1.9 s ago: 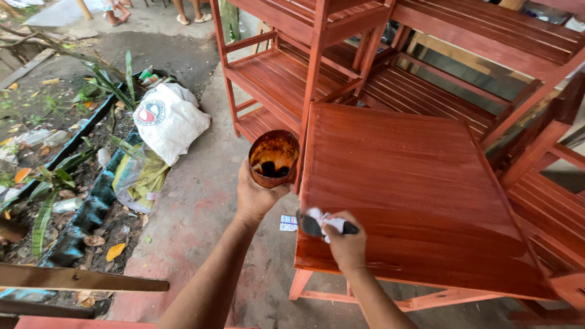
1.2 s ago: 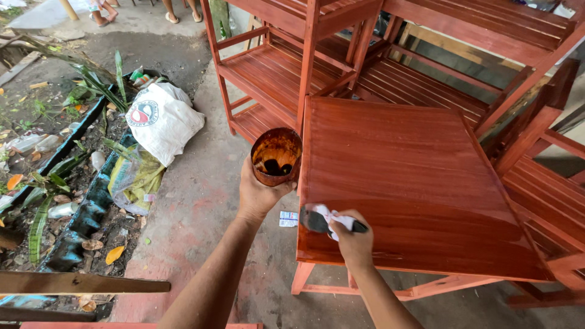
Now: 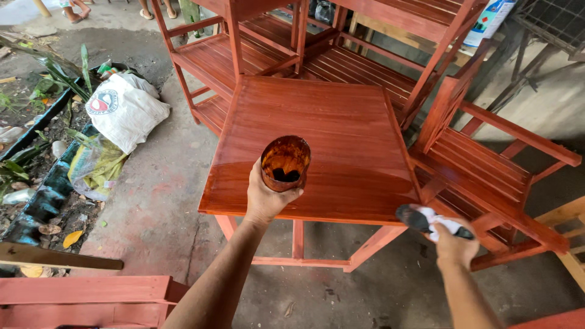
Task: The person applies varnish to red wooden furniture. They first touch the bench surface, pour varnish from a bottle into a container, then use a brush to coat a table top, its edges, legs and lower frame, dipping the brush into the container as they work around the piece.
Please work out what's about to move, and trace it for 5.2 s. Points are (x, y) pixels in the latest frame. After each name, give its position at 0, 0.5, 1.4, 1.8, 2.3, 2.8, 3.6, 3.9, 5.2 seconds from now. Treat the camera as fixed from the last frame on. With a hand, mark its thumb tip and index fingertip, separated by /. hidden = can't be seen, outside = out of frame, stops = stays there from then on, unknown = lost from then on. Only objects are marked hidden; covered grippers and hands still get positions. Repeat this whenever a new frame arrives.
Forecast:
varnish-stained plastic cup: (285, 164) (279, 156) (168, 124) (198, 118) (281, 111) (287, 105) (193, 94) (201, 95) (291, 101)
black brush wrapped in white cloth: (432, 222) (448, 209) (224, 169) (277, 164) (412, 178) (404, 170) (216, 164) (221, 151) (429, 164)
left hand: (300, 189)/(273, 155) (295, 181)/(267, 147) (186, 145)/(162, 118) (214, 139)/(191, 112) (294, 131)/(269, 104) (299, 126)/(276, 99) (208, 115)/(187, 91) (215, 116)/(194, 90) (301, 122)/(283, 96)
right hand: (434, 219)/(443, 214) (445, 209)/(449, 204) (222, 170)/(222, 164) (278, 165)/(281, 160) (413, 176)/(418, 173) (401, 172)/(404, 168) (212, 169)/(210, 160) (219, 151)/(219, 146) (429, 164)/(432, 160)

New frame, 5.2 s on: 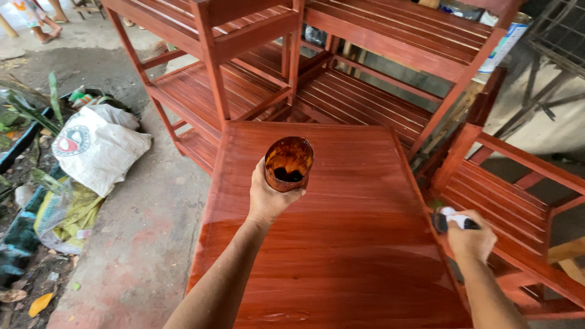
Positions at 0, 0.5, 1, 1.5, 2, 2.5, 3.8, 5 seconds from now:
varnish-stained plastic cup: (289, 164) (203, 159) (153, 159) (217, 158) (288, 162) (264, 162) (177, 156) (192, 157)
black brush wrapped in white cloth: (452, 220) (290, 212) (196, 215) (316, 198) (432, 211) (400, 199) (269, 213) (230, 246)
left hand: (303, 190)/(278, 156) (220, 184)/(197, 151) (173, 181)/(146, 153) (234, 182)/(209, 150) (302, 186)/(276, 155) (278, 185)/(250, 153) (195, 181)/(168, 148) (208, 184)/(179, 149)
right hand: (451, 220)/(455, 216) (289, 216)/(289, 208) (195, 219)/(192, 210) (318, 199)/(321, 195) (433, 212)/(436, 208) (398, 200)/(401, 195) (272, 212)/(274, 208) (233, 243)/(235, 238)

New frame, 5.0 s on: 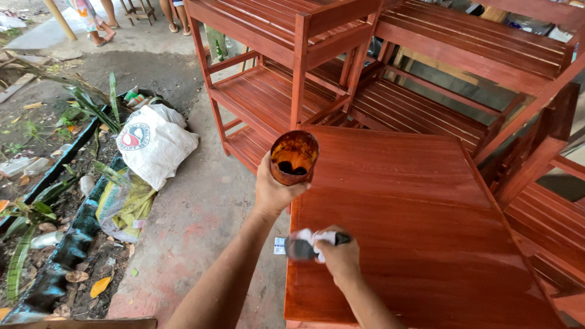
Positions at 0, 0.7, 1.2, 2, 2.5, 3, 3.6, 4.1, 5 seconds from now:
varnish-stained plastic cup: (293, 158) (339, 161) (399, 166) (432, 167) (450, 175) (469, 183) (464, 184) (361, 209) (317, 264)
black brush wrapped in white cloth: (314, 243) (353, 246) (509, 261) (484, 261) (541, 279) (545, 282) (532, 288) (406, 281) (399, 311)
left hand: (308, 183)/(281, 150) (351, 189)/(329, 152) (410, 195)/(382, 154) (444, 197)/(418, 155) (463, 206)/(436, 162) (484, 216)/(452, 169) (479, 218)/(448, 170) (381, 245)/(353, 197) (338, 300)/(308, 254)
right hand: (316, 240)/(319, 236) (353, 243)/(357, 237) (512, 256)/(519, 252) (482, 263)/(487, 258) (535, 278)/(543, 273) (543, 285)/(551, 278) (528, 290)/(531, 283) (402, 279)/(406, 274) (398, 312)/(406, 306)

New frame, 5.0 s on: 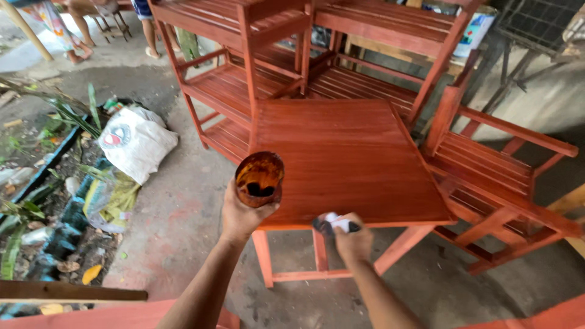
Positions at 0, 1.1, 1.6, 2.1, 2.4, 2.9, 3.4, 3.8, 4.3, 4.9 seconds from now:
varnish-stained plastic cup: (259, 179) (317, 233) (302, 254) (290, 251) (293, 254) (294, 255) (286, 252) (281, 254) (308, 238) (323, 233)
black brush wrapped in white cloth: (335, 224) (354, 222) (314, 257) (309, 257) (318, 248) (317, 228) (298, 254) (276, 242) (340, 239) (442, 223)
left hand: (276, 203)/(253, 174) (329, 254)/(298, 218) (317, 275)/(292, 239) (302, 267)/(284, 240) (297, 275)/(289, 241) (297, 273)/(296, 239) (297, 266)/(286, 232) (297, 264)/(288, 234) (315, 256)/(302, 222) (330, 251)/(317, 217)
right hand: (335, 225)/(339, 219) (357, 234)/(355, 224) (320, 269)/(316, 265) (316, 269)/(312, 264) (321, 252)/(323, 247) (333, 232)/(331, 229) (302, 263)/(300, 262) (281, 256)/(277, 254) (340, 244)/(341, 248) (439, 231)/(447, 232)

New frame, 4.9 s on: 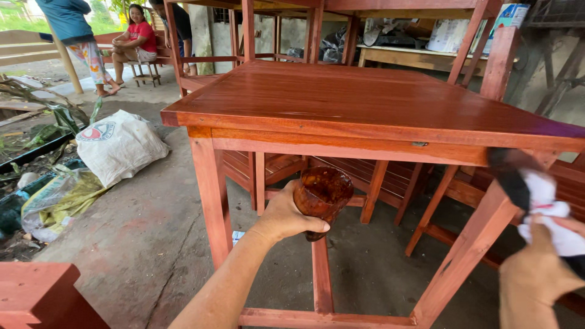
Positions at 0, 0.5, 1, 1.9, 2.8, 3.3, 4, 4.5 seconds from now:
varnish-stained plastic cup: (323, 199) (304, 207) (272, 217) (305, 221) (220, 229) (201, 228) (228, 225) (295, 221)
black brush wrapped in white cloth: (537, 199) (511, 207) (310, 192) hidden (292, 184) (215, 178) (277, 170) (462, 185)
left hand: (334, 227)/(315, 179) (313, 236)/(298, 189) (285, 243)/(268, 195) (312, 249)/(299, 202) (228, 252)/(216, 210) (216, 248)/(199, 204) (238, 250)/(225, 204) (306, 249)/(292, 203)
right hand: (534, 216)/(553, 215) (494, 206)/(515, 216) (298, 201)/(307, 200) unknown

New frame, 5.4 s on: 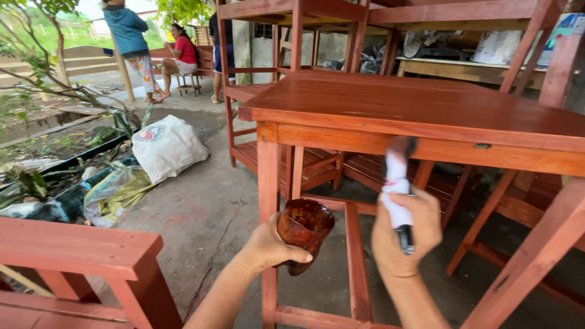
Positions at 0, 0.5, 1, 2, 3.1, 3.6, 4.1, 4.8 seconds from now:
varnish-stained plastic cup: (304, 232) (257, 238) (274, 245) (263, 233) (244, 276) (234, 293) (240, 290) (248, 290)
black brush wrapped in white cloth: (398, 190) (279, 180) (301, 240) (332, 188) (309, 273) (303, 297) (301, 296) (316, 265)
left hand: (315, 256)/(302, 210) (274, 257)/(258, 217) (285, 276)/(258, 218) (279, 252)/(258, 215) (257, 305)/(232, 265) (248, 320)/(224, 286) (253, 319)/(223, 281) (260, 319)/(230, 281)
right hand: (384, 195)/(396, 196) (281, 196)/(282, 187) (308, 253)/(301, 243) (349, 193)/(347, 188) (315, 268)/(316, 265) (304, 287)/(314, 284) (299, 286)/(307, 286) (320, 264)/(331, 263)

